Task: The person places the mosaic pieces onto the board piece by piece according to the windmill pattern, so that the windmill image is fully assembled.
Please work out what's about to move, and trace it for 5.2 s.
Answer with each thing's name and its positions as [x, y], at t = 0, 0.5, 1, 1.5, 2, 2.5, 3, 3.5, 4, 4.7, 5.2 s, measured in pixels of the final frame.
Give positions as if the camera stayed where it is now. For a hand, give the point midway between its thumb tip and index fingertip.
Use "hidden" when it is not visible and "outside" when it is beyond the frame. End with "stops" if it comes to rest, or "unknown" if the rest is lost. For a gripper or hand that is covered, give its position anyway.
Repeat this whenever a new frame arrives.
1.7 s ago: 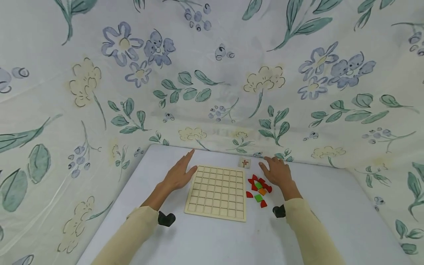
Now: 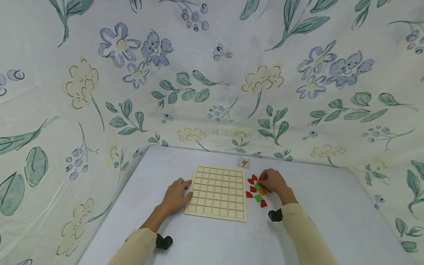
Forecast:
red quarter-circle mosaic piece: [260, 180] [259, 174] [258, 171] [250, 170] [243, 168] [234, 171] [226, 175] [222, 177] stops
right hand: [255, 182] [254, 175] [252, 171] [245, 168] [238, 167] [229, 169] [223, 173] [219, 174] stops

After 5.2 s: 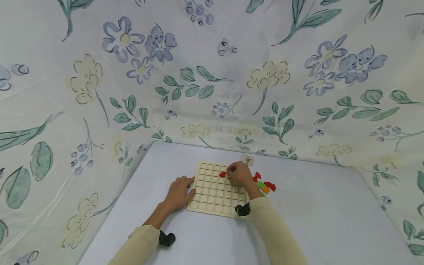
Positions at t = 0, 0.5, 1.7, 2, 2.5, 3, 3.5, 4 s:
red quarter-circle mosaic piece: [255, 179] [255, 179] [255, 179] [255, 180] [259, 182] [263, 183] [261, 178] [241, 175]
right hand: [222, 172] [235, 171] [250, 178] [250, 181] [253, 183] [257, 186] [254, 181] [235, 177]

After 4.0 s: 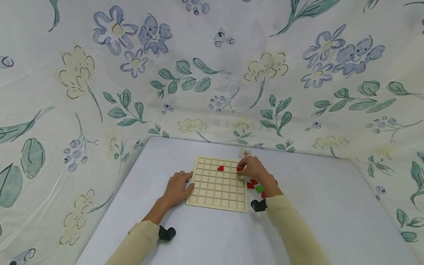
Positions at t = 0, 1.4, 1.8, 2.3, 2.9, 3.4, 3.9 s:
red quarter-circle mosaic piece: [239, 169] [219, 173] stops
right hand: [233, 171] [214, 174] [217, 177] [216, 175] [216, 175] [216, 175] [225, 171]

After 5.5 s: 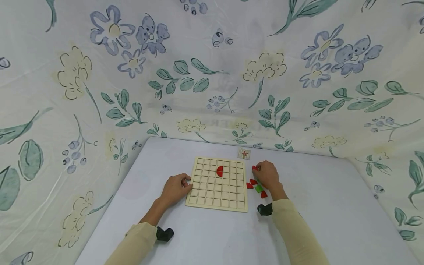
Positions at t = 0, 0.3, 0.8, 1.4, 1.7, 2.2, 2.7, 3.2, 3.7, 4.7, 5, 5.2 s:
red quarter-circle mosaic piece: [254, 168] [253, 168] [251, 169] [248, 167] [247, 169] [239, 168] [231, 174] [228, 174] stops
right hand: [251, 170] [250, 170] [249, 171] [244, 169] [242, 170] [236, 167] [228, 171] [225, 171] [222, 173] [230, 173] [240, 173] [245, 174]

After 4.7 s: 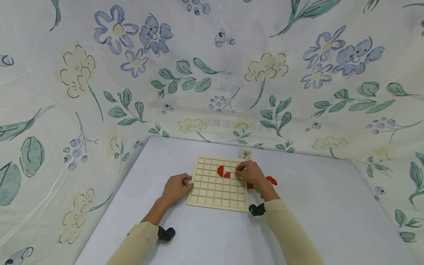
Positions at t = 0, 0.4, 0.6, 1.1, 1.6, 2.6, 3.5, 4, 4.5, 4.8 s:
red quarter-circle mosaic piece: [274, 182] [274, 182] [274, 182] [274, 182] [274, 182] [274, 181] [267, 174] [257, 172] [245, 172] [239, 174]
right hand: [231, 173] [240, 173] [246, 174] [257, 175] [267, 178] [269, 183] [263, 174] [253, 171] [241, 172] [236, 173]

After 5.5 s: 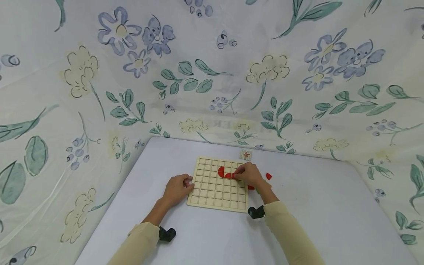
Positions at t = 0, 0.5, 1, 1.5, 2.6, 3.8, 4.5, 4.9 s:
red quarter-circle mosaic piece: [269, 176] [269, 176] hidden hidden [268, 177] [252, 171] [229, 176] [221, 181]
right hand: [230, 176] [232, 175] [243, 172] [260, 174] [265, 178] [246, 172] [227, 176] [218, 179]

